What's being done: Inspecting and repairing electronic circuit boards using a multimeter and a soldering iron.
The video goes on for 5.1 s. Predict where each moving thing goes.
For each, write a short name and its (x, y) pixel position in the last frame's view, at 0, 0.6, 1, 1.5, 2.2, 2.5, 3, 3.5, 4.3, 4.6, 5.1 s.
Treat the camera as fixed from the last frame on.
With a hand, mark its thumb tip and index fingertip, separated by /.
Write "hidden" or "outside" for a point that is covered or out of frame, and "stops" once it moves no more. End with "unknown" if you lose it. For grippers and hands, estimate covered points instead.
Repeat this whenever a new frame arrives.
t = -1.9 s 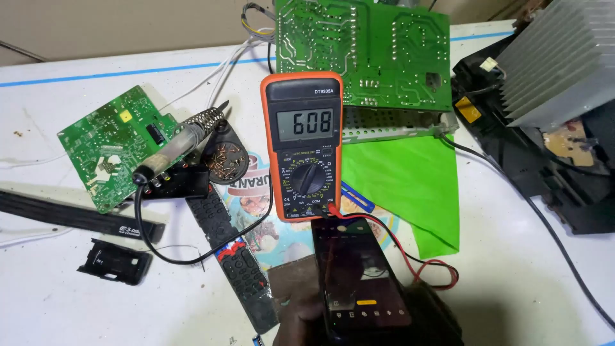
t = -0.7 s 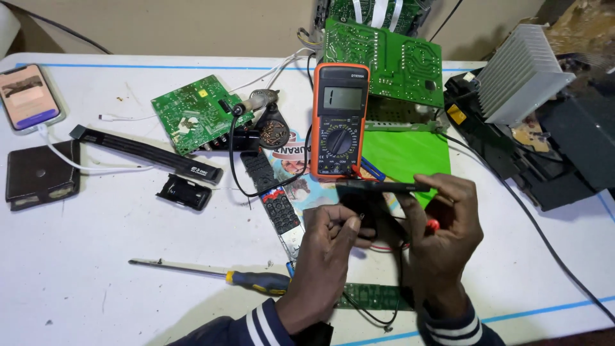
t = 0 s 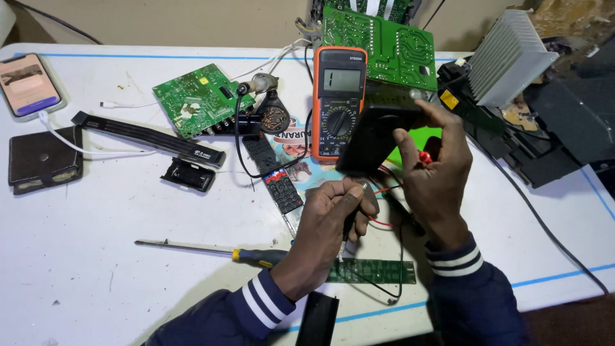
black smartphone: (377, 137) (378, 137) (383, 138) (377, 130) (382, 149) (382, 161) (386, 163) (388, 167) (388, 169) stops
red multimeter probe: (425, 158) (424, 160) (424, 163) (444, 155) (417, 182) (420, 188) (418, 184) (414, 175) (426, 211) hidden hidden
tiny LED component: (364, 186) (355, 182) (361, 156) (372, 149) hidden hidden hidden hidden hidden hidden hidden
left hand: (361, 185)/(369, 204) (350, 182)/(354, 183) (355, 162)/(356, 163) (364, 154)/(365, 155) (368, 164)/(362, 166) (368, 182)/(367, 183) (383, 186)/(384, 181) (383, 190)/(383, 186) (383, 200)/(389, 187) (385, 199)/(387, 190) (385, 198)/(385, 190)
right hand: (403, 128)/(422, 103) (398, 133)/(417, 111) (396, 138)/(411, 123) (414, 153)/(423, 132) (400, 167)/(414, 146) (399, 169)/(418, 160) (434, 186)/(428, 185) (392, 197)/(397, 191) (398, 198)/(407, 204) (398, 200)/(407, 204) (399, 199)/(407, 210)

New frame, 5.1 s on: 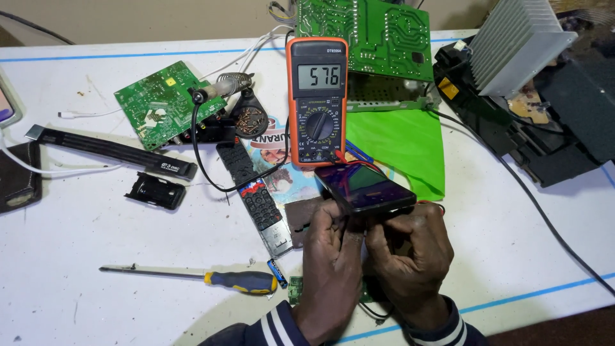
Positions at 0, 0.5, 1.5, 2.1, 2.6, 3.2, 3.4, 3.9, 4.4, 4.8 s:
black smartphone: (364, 189) (363, 193) (366, 191) (368, 194) (371, 196) (365, 189) (366, 183) (360, 152) (333, 143) (325, 144)
red multimeter probe: hidden hidden hidden hidden hidden (418, 237) (417, 229) (404, 184) (380, 147) (392, 192)
black multimeter probe: hidden hidden hidden hidden hidden hidden hidden (343, 236) (331, 236) (321, 232)
tiny LED component: hidden hidden hidden hidden hidden hidden hidden (356, 199) (346, 197) (337, 189)
left hand: (360, 219)/(361, 209) (357, 223)/(365, 198) (366, 212)/(363, 198) (361, 223)/(360, 196) (358, 219)/(363, 207) (357, 219)/(357, 202) (359, 213)/(357, 203) (352, 201)/(356, 204) (338, 200)/(346, 206) (331, 194)/(339, 196)
right hand: (380, 215)/(389, 229) (383, 225)/(392, 234) (376, 219)/(379, 219) (396, 252)/(390, 240) (427, 282)/(435, 267) (401, 219)/(428, 199) (398, 201)/(430, 185) (381, 153)/(394, 130) (354, 131)/(357, 116) (351, 176)/(347, 158)

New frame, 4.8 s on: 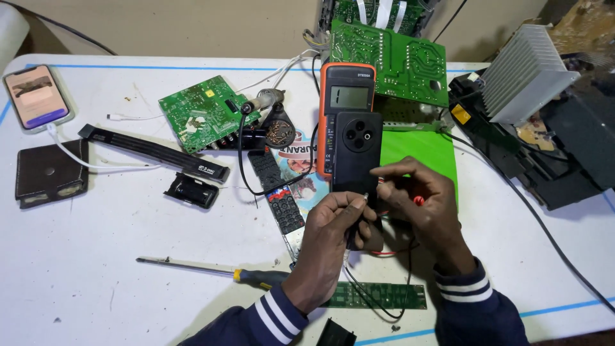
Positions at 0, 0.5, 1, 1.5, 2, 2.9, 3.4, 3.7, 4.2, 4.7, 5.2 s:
red multimeter probe: (419, 201) (418, 201) (411, 200) (403, 199) (396, 198) (401, 173) (390, 171) (383, 170) stops
black multimeter probe: (352, 234) hidden hidden hidden hidden (333, 233) stops
tiny LED component: (366, 196) (369, 194) (372, 191) (367, 191) (364, 191) hidden hidden (336, 191) (335, 196) stops
left hand: (360, 200)/(366, 203) (358, 198)/(361, 190) (372, 198)/(373, 180) (366, 197)/(371, 184) (361, 194)/(366, 184) (315, 176)/(313, 167) (325, 184)/(322, 166) (334, 196)/(329, 182) (334, 201)/(329, 190) stops
right hand: (380, 185)/(376, 169) (378, 189)/(375, 185) (373, 188)/(373, 182) (370, 191)/(370, 186) (366, 193)/(366, 186) (375, 163)/(379, 142) (346, 188)/(348, 176) (342, 192)/(342, 187) (341, 197)/(342, 195) stops

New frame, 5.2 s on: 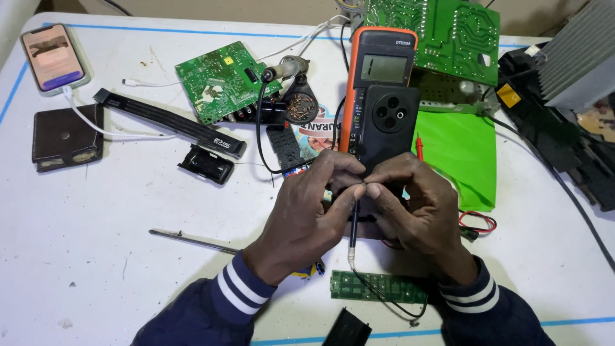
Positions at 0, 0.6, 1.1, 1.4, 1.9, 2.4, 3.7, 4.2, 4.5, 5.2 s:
narrow green remote circuit board: (382, 287) (382, 287) (396, 289) (395, 281) (391, 260) (311, 177) (322, 206) (323, 209) (319, 210) (320, 213)
black plastic remote back cover: (347, 329) (347, 329) (347, 329) (347, 329) (353, 311) (350, 271) (355, 264) stops
tiny LED component: (365, 184) (397, 174) (418, 157) hidden hidden hidden (375, 144) (366, 148) (361, 151) (361, 154)
left hand: (361, 189)/(360, 173) (297, 139)/(294, 140) (355, 289)/(348, 290) (373, 290)/(360, 272) (366, 253)/(372, 251) (304, 154)/(305, 122) (334, 161)/(363, 136) (339, 163)/(368, 148) (339, 167)/(364, 146) (342, 171)/(360, 149)
right hand: (372, 184)/(371, 183) (403, 169)/(415, 170) (427, 158)/(418, 150) (427, 217)/(427, 210) (368, 334)/(361, 320) (370, 315)/(347, 297) (374, 148)/(382, 140) (375, 147)/(378, 144) (370, 149)/(371, 149) (371, 152)/(370, 152)

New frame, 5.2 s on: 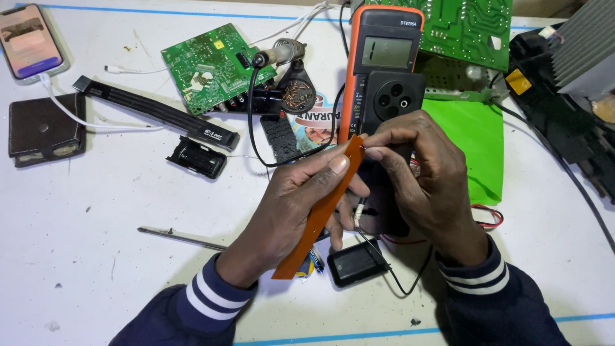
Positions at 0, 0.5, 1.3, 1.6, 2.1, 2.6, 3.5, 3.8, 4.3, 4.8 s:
narrow green remote circuit board: (319, 209) (326, 210) (351, 159) (322, 208) (355, 164) (327, 199) (321, 216) (292, 200) (210, 159) (190, 147)
soldering iron: (277, 55) (277, 55) (277, 55) (277, 55) (277, 55) (277, 55) (277, 55) (277, 55) (277, 55) (268, 64)
tiny LED component: (363, 147) (363, 148) (361, 149) (362, 147) (368, 155) (367, 152) (350, 154) hidden hidden hidden
left hand: (343, 166)/(363, 141) (349, 167)/(366, 191) (349, 168)/(364, 194) (345, 165)/(369, 180) (348, 175)/(355, 209) (345, 167)/(365, 146) (344, 177)/(348, 157) (296, 146)/(303, 136) (165, 89)/(156, 81) (136, 82)/(135, 81)
right hand: (374, 145)/(374, 145) (372, 148)/(373, 147) (372, 150)/(375, 148) (372, 145)/(371, 144) (373, 149)/(373, 150) (370, 151)/(375, 146) (373, 163)/(354, 149) (379, 147)/(371, 129) (269, 80)/(269, 28) (261, 73)/(253, 59)

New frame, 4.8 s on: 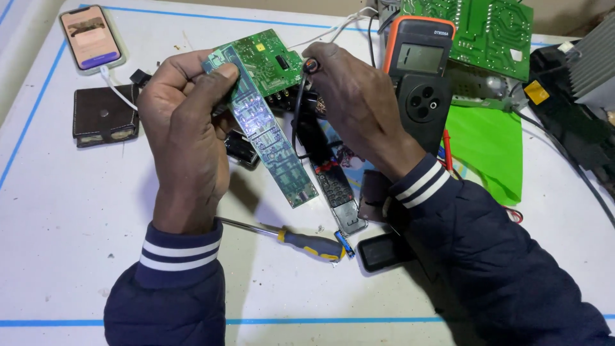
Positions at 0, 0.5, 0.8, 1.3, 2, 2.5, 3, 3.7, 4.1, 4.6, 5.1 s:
narrow green remote circuit board: (261, 127) (267, 143) (283, 164) (283, 159) (266, 165) (228, 141) (265, 140) (372, 174) (424, 187) (421, 186) (411, 182)
soldering iron: (317, 63) (399, 74) (422, 93) (454, 94) (392, 110) (301, 139) (306, 132) (559, 83) (557, 94) (538, 96) (536, 101)
thin piece of solder wire: hidden hidden hidden (324, 151) (324, 151) hidden hidden hidden (460, 93) (452, 121) (444, 120)
left hand: (228, 68)/(224, 67) (247, 81)/(239, 81) (282, 105)/(279, 104) (292, 137)/(290, 137) (280, 111)/(276, 110) (215, 81)/(208, 77) (257, 81)/(249, 80) (378, 120)/(375, 110) (454, 139)/(453, 134) (447, 143)/(446, 127) (434, 140)/(417, 125)
right hand: (318, 69)/(311, 57) (391, 53)/(423, 63) (418, 73)/(455, 84) (487, 81)/(504, 95) (370, 150)/(364, 132) (327, 173)/(303, 166) (325, 179)/(304, 160) (458, 103)/(519, 104) (477, 118)/(537, 115) (460, 128)/(514, 123) (456, 129)/(506, 129)

